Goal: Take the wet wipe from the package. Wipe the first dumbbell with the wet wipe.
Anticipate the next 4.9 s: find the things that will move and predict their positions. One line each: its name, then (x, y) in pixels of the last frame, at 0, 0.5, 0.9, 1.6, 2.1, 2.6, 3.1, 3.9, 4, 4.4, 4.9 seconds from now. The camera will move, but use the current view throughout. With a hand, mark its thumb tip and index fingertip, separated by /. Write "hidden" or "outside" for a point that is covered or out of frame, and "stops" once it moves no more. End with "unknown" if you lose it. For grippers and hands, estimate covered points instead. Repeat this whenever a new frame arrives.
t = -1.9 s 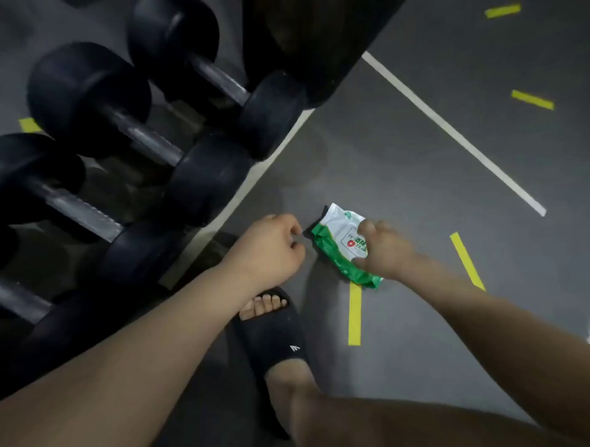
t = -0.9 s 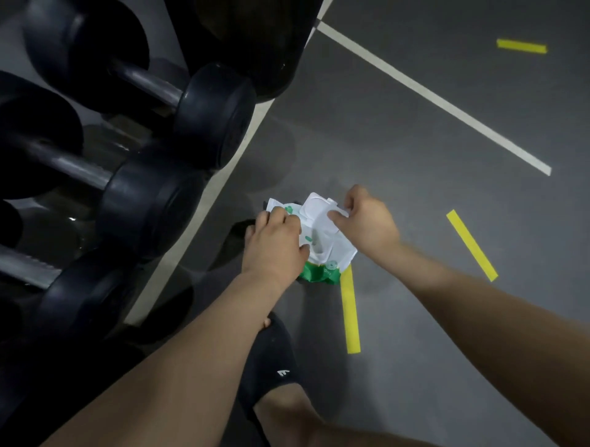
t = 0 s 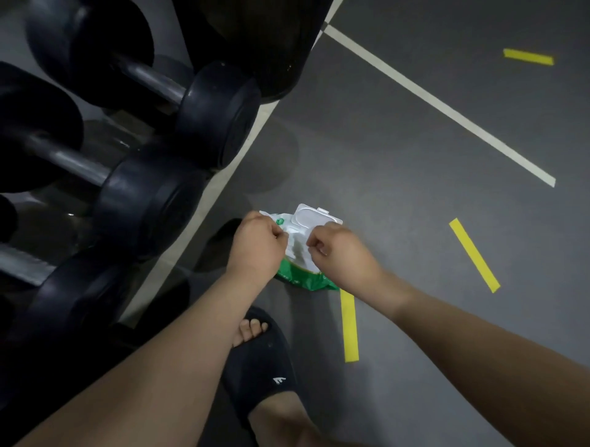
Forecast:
green and white wet wipe package: (297, 251) (296, 253) (295, 254) (302, 257) (302, 257) (303, 255) (306, 252) (327, 252) (326, 251) (300, 255) (300, 255)
white wet wipe: hidden hidden hidden (309, 253) (313, 254) (316, 238) (356, 220) (374, 273) (374, 267) (203, 213) outside
left hand: (278, 234)/(275, 242) (279, 237)/(277, 240) (280, 238)/(278, 240) (291, 240)/(299, 236) (301, 251)/(301, 238) (302, 256)/(299, 234) (306, 280)/(324, 254) (294, 273)/(300, 254) (294, 269)/(300, 251) (194, 203)/(200, 209) unknown
right hand: (318, 249)/(312, 248) (316, 261)/(318, 261) (308, 245)/(314, 251) (316, 244)/(318, 248) (314, 243)/(314, 247) (326, 222)/(330, 227) (373, 202)/(378, 210) (337, 239)/(344, 260) (340, 232)/(339, 248) (202, 199)/(219, 199) unknown

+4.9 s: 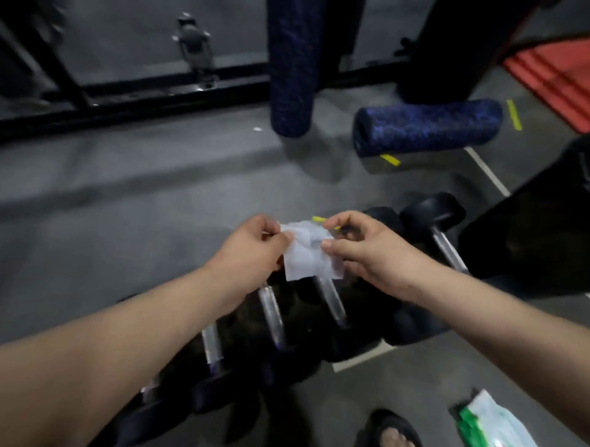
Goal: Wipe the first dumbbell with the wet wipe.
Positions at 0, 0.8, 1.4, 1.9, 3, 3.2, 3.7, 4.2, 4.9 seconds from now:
white wet wipe: (310, 251) (24, 333) outside outside outside outside outside outside outside
left hand: (293, 232)/(284, 237) (2, 319)/(14, 323) outside outside outside outside outside outside outside
right hand: (315, 250)/(324, 231) (14, 316)/(9, 299) outside outside outside outside outside outside outside

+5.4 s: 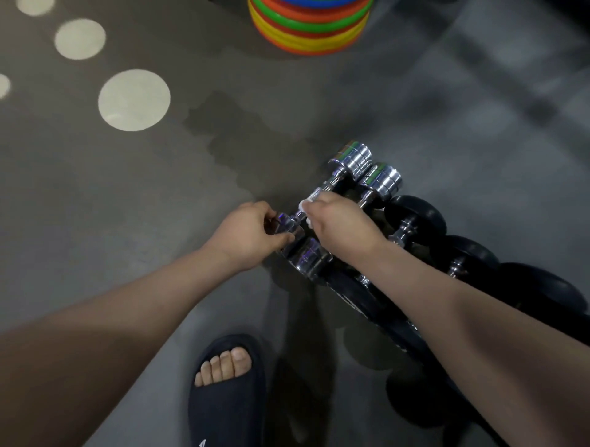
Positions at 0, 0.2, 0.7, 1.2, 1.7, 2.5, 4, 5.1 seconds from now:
white wet wipe: (309, 203) (319, 201) (341, 225) (338, 183) (332, 184) (326, 182) (313, 183) (323, 175)
left hand: (291, 236)/(275, 223) (288, 238)/(273, 222) (280, 254)/(273, 238) (291, 244)/(276, 219) (290, 238)/(278, 217) (284, 233)/(273, 217) (280, 230)/(271, 215) (280, 230)/(269, 215)
right hand: (318, 218)/(311, 219) (329, 196)/(323, 197) (342, 234)/(339, 207) (344, 182)/(334, 175) (336, 186)/(331, 176) (322, 186)/(325, 170) (318, 184)/(317, 184) (330, 178)/(325, 168)

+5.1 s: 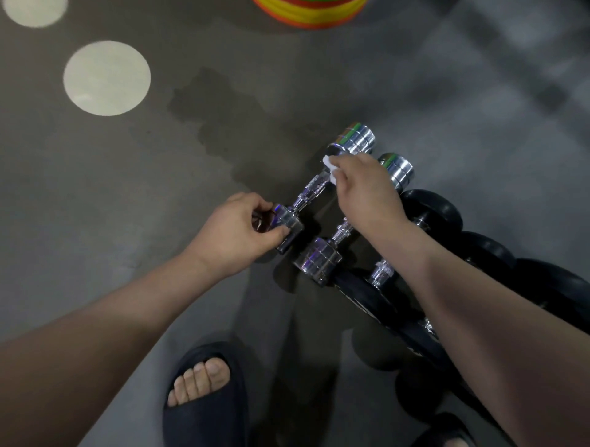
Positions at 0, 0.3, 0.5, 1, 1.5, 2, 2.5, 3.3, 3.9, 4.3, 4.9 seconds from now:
white wet wipe: (330, 167) (330, 169) (324, 170) (306, 189) (330, 168) (318, 180) (312, 189) (313, 193) (300, 184) (323, 163) (323, 159)
small chrome dumbbell: (316, 184) (316, 185) (315, 185) (316, 186) (316, 186) (317, 186) (319, 186) (322, 190) (310, 179) stops
left hand: (285, 230)/(272, 213) (286, 230)/(272, 212) (286, 230)/(271, 212) (286, 230)/(272, 212) (287, 232)/(272, 213) (287, 233)/(273, 213) (290, 237)/(274, 216) (296, 241)/(279, 220) (267, 216)/(264, 207) (269, 216)/(270, 206) (278, 222)/(264, 203)
right hand: (339, 171)/(333, 160) (338, 173)/(330, 160) (330, 178)/(323, 168) (310, 199)/(303, 193) (334, 179)/(333, 168) (325, 186)/(321, 190) (324, 194)/(318, 198) (328, 200)/(318, 199) (314, 194)/(305, 196) (332, 171)/(328, 179) (333, 166)/(327, 169)

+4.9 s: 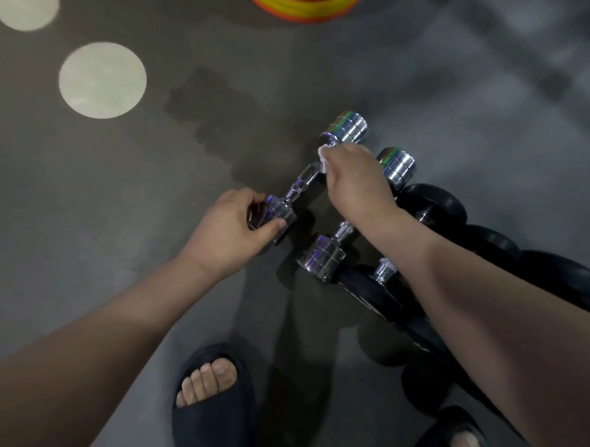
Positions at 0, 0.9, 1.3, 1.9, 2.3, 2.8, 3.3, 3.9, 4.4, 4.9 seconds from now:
white wet wipe: (324, 156) (299, 184) (308, 177) (304, 168) (308, 157) (317, 148) (308, 166) (316, 166) (305, 158) (306, 164)
left hand: (280, 221)/(265, 202) (286, 229)/(268, 207) (286, 229)/(268, 208) (268, 212)/(264, 202) (264, 208)/(259, 195) (263, 208)/(258, 197) (262, 207)/(258, 196) (263, 206)/(258, 196) (265, 207)/(258, 196) (267, 210)/(258, 197)
right hand: (334, 162)/(328, 166) (309, 190)/(301, 191) (321, 183)/(313, 186) (321, 176)/(312, 176) (326, 170)/(312, 163) (324, 152)/(315, 150) (315, 156)/(315, 176) (311, 171)/(314, 157) (312, 161)/(308, 153) (315, 169)/(310, 169)

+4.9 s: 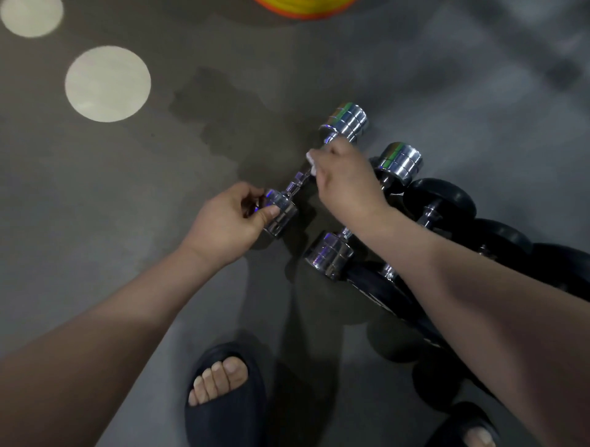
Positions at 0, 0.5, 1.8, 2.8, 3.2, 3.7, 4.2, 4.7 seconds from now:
white wet wipe: (312, 161) (313, 169) (321, 157) (305, 179) (299, 173) (318, 148) (319, 143) (307, 147)
small chrome dumbbell: (311, 167) (315, 171) (316, 171) (318, 174) (312, 169) (307, 166) (303, 161) (301, 158)
left hand: (273, 209)/(265, 195) (289, 218)/(272, 206) (290, 222)/(274, 208) (293, 226)/(275, 207) (280, 212)/(267, 202) (270, 205)/(263, 195) (259, 199)/(259, 191) (262, 203)/(256, 187)
right hand: (320, 166)/(316, 167) (329, 178)/(321, 181) (339, 172)/(331, 171) (316, 192)/(311, 193) (317, 184)/(309, 183) (332, 158)/(326, 161) (325, 148)/(319, 138) (318, 151)/(312, 154)

